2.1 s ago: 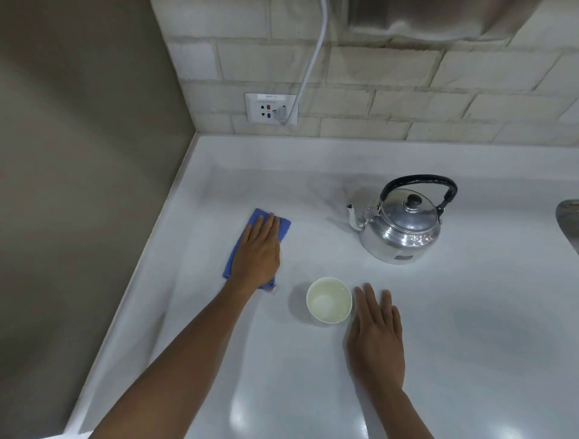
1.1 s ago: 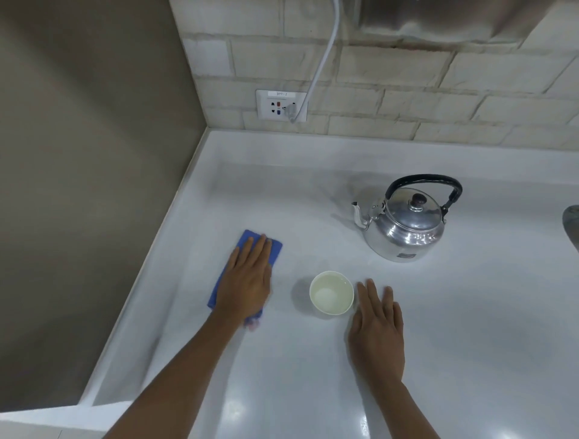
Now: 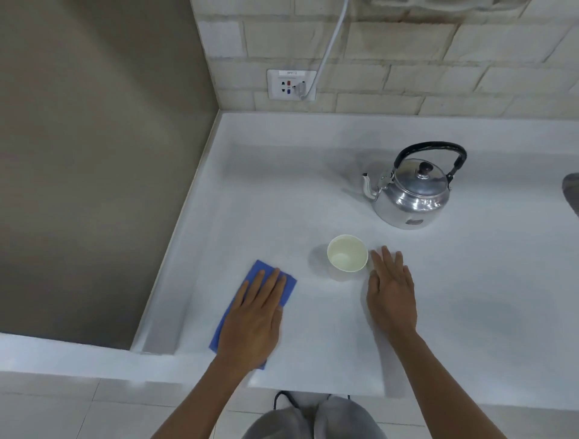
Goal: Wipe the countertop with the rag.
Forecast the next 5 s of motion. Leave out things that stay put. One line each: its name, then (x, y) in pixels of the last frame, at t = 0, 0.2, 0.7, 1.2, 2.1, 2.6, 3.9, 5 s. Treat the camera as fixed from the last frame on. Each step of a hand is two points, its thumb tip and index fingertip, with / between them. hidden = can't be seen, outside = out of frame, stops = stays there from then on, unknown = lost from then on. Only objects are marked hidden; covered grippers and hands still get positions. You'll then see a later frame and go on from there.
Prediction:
blue rag: (253, 313) (246, 284) (257, 318) (263, 330) (300, 344) (335, 350) (405, 341) (440, 348)
left hand: (274, 308)/(275, 280) (267, 275)/(263, 250) (279, 312)/(281, 283) (285, 322)/(284, 291) (267, 302)/(269, 278) (294, 314)/(289, 284) (316, 314)/(305, 283) (315, 314)/(305, 283)
right hand: (378, 276)/(375, 254) (379, 304)/(382, 280) (378, 315)/(385, 292) (377, 316)/(384, 291) (281, 318)/(296, 289) (312, 324)/(328, 295) (388, 313)/(398, 286) (424, 322)/(429, 293)

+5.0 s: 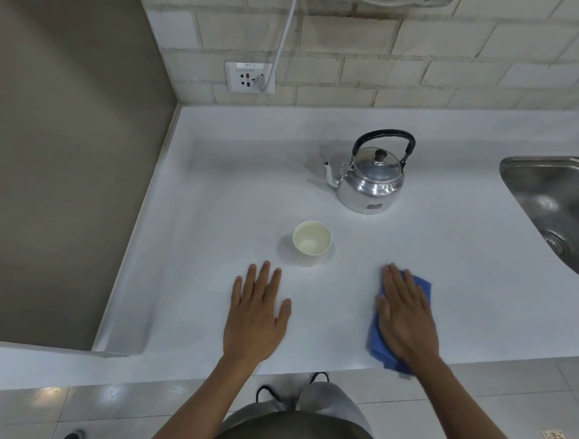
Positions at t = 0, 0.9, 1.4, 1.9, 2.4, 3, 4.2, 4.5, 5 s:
blue rag: (401, 320) (375, 286) (387, 259) (362, 255) (351, 255) (347, 250) (306, 202) (302, 193) (293, 201)
left hand: (285, 299)/(274, 271) (287, 298)/(276, 273) (277, 275)/(266, 257) (275, 274)/(265, 256) (275, 275)/(265, 255) (274, 275)/(264, 256) (276, 273)/(265, 253) (276, 272)/(265, 253) (278, 273)/(261, 247)
right hand: (386, 297)/(390, 271) (360, 266)/(366, 243) (372, 239)/(382, 220) (349, 251)/(357, 228) (339, 254)/(334, 233) (341, 253)/(329, 229) (299, 203)/(289, 187) (292, 190)/(285, 173) (286, 200)/(272, 186)

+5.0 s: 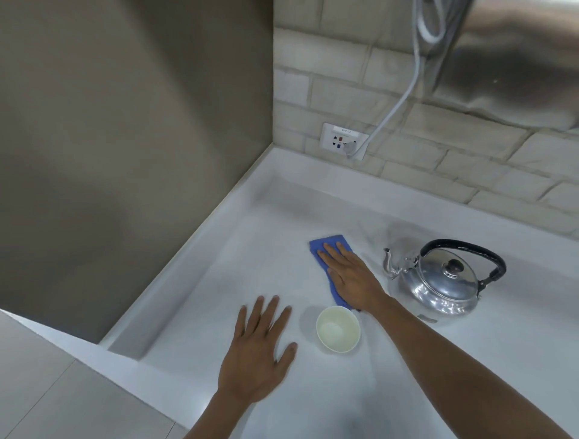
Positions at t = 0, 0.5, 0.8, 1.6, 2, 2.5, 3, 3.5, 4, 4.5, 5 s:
blue rag: (338, 271) (317, 268) (316, 256) (351, 285) (382, 341) (424, 425) outside (268, 407) (251, 395) (248, 401) (258, 401)
left hand: (292, 343)/(286, 307) (292, 343)/(285, 307) (293, 342)/(286, 307) (292, 343)/(285, 307) (291, 347)/(285, 311) (273, 367)/(272, 328) (245, 384)/(253, 347) (235, 380)/(250, 342) (271, 392)/(278, 352) (266, 404)/(278, 364) (277, 399)/(285, 356)
right hand: (332, 267)/(324, 248) (313, 270)/(301, 251) (308, 257)/(299, 238) (343, 288)/(336, 265) (374, 344)/(367, 316) (409, 408)/(420, 382) (362, 437)/(384, 406) (236, 395)/(260, 360) (313, 410)/(334, 381) (315, 409)/(333, 381) (319, 409)/(334, 381)

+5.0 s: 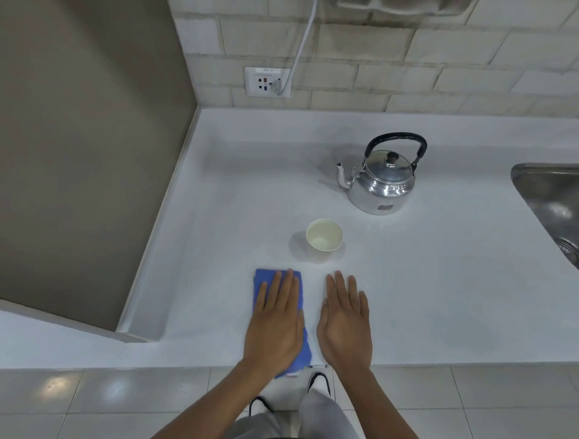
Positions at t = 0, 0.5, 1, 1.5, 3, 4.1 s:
blue rag: (281, 320) (240, 274) (251, 320) (241, 241) (303, 328) (393, 294)
left hand: (297, 310)/(289, 279) (253, 261)/(246, 242) (265, 306)/(262, 279) (253, 233)/(248, 209) (312, 306)/(315, 281) (298, 291)/(288, 267)
right hand: (331, 302)/(334, 280) (335, 306)/(335, 281) (335, 306)/(335, 281) (335, 307)/(335, 280) (343, 305)/(345, 280) (381, 279)/(376, 257)

